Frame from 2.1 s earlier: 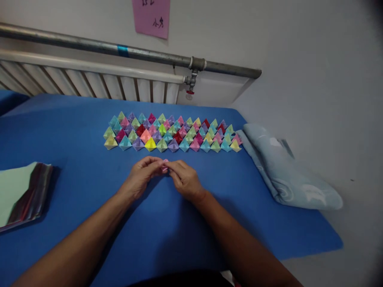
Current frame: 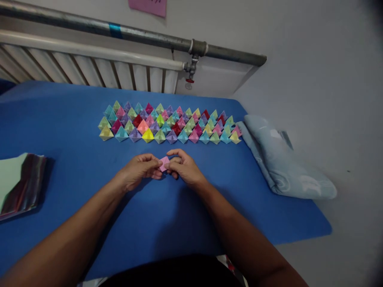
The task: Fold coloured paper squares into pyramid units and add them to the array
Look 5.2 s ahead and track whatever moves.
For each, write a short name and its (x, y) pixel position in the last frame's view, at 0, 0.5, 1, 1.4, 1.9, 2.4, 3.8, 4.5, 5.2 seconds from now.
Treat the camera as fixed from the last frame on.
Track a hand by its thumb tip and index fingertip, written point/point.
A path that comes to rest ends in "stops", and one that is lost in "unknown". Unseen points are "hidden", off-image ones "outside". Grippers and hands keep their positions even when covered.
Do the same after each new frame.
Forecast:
pink folded paper unit: (164, 163) (164, 173) (166, 177) stops
left hand: (166, 162)/(159, 165) (161, 172)/(164, 175) (165, 175)/(169, 175) (165, 175)/(170, 175) (164, 179)/(166, 178) (165, 176)/(163, 177) (163, 173)/(159, 174) (161, 175)/(152, 172) (163, 173)/(170, 175)
right hand: (166, 164)/(167, 156) (164, 173)/(167, 167) (168, 174)/(170, 174) (174, 182)/(166, 182) (169, 181)/(168, 183) (172, 177)/(171, 181) (168, 173)/(173, 176) (174, 175)/(175, 175) (176, 174)/(179, 169)

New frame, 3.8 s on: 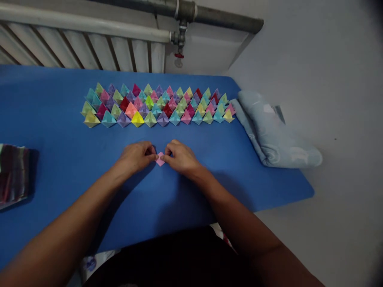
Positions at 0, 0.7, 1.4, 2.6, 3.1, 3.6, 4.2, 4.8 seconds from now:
left hand: (157, 155)/(153, 157) (155, 158)/(145, 156) (157, 155)/(164, 157) (159, 154)/(158, 155) (160, 166)/(161, 164) (159, 162)/(158, 163) (158, 158)/(154, 163) (157, 159)/(156, 160)
right hand: (162, 155)/(167, 158) (168, 157)/(169, 156) (169, 155)/(172, 150) (165, 154)/(164, 157) (167, 164)/(163, 163) (166, 159)/(165, 162) (164, 156)/(168, 161) (163, 156)/(168, 160)

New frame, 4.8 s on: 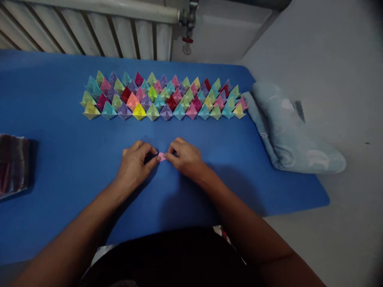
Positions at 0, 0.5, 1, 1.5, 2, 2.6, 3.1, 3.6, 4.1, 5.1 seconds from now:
pink folded paper unit: (162, 157) (162, 157) (161, 157) (162, 157) (162, 158) (159, 159) (160, 158) (161, 159) (162, 158) (162, 146)
left hand: (158, 156)/(157, 157) (157, 168)/(160, 159) (157, 171)/(158, 159) (161, 167)/(162, 155) (161, 167)/(163, 156) (153, 162)/(153, 161) (155, 161)/(157, 160) (155, 170)/(161, 160) (155, 169)/(161, 160) (161, 147)/(164, 144)
right hand: (164, 153)/(169, 157) (164, 152)/(169, 157) (165, 153)/(169, 156) (164, 153)/(168, 156) (168, 155)/(168, 156) (164, 156)/(161, 158) (160, 156)/(162, 158) (163, 156)/(164, 156) (169, 156)/(169, 154) (163, 133)/(167, 131)

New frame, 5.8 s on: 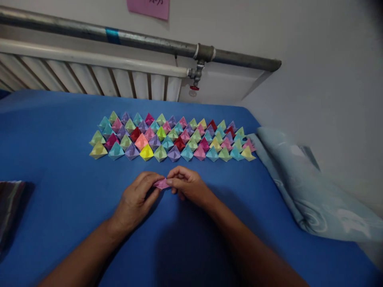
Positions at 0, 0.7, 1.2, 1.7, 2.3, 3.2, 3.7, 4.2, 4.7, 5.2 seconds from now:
left hand: (158, 186)/(164, 179) (160, 184)/(161, 189) (155, 178)/(154, 175) (155, 178)/(154, 178) (158, 185)/(160, 180) (157, 190)/(162, 180) (160, 196)/(166, 182) (157, 192)/(156, 178) (155, 188)/(154, 179) (159, 196)/(160, 186)
right hand: (167, 181)/(168, 179) (167, 187)/(166, 191) (171, 183)/(170, 187) (169, 184)/(168, 189) (159, 184)/(163, 184) (164, 186)/(163, 190) (162, 183)/(163, 189) (159, 185)/(163, 185) (163, 188)/(162, 183) (165, 189)/(162, 184)

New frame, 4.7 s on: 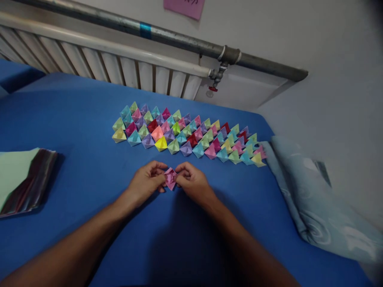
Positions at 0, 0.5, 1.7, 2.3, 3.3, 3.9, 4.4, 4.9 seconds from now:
pink folded paper unit: (171, 179) (172, 178) (171, 183) (171, 184) stops
left hand: (169, 176)/(168, 168) (171, 183)/(172, 176) (168, 174)/(171, 180) (171, 175)/(171, 177) (165, 168)/(169, 168) (166, 177)/(166, 178) (167, 183)/(163, 187) (170, 180)/(167, 185)
right hand: (175, 178)/(175, 173) (176, 178)/(174, 174) (175, 176)/(175, 184) (175, 175)/(175, 181) (180, 186)/(180, 179) (182, 183)/(178, 178) (175, 185)/(173, 178) (175, 184)/(173, 176)

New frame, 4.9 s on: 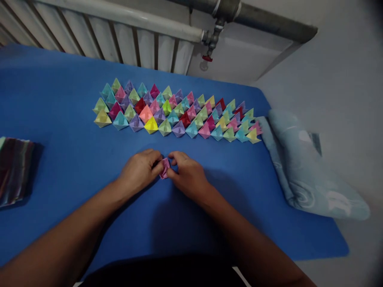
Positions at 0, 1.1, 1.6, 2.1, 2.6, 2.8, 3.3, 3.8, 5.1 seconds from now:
left hand: (163, 162)/(160, 167) (161, 163)/(158, 168) (162, 163)/(158, 169) (162, 168)/(159, 168) (162, 172)/(159, 168) (162, 172)/(159, 168) (157, 165)/(157, 162) stops
right hand: (168, 165)/(166, 158) (170, 162)/(167, 159) (170, 163)/(167, 157) (168, 167)/(166, 159) (166, 171)/(164, 158) (164, 172)/(163, 159) (175, 166)/(172, 159) (174, 167)/(175, 168) (172, 167)/(174, 163)

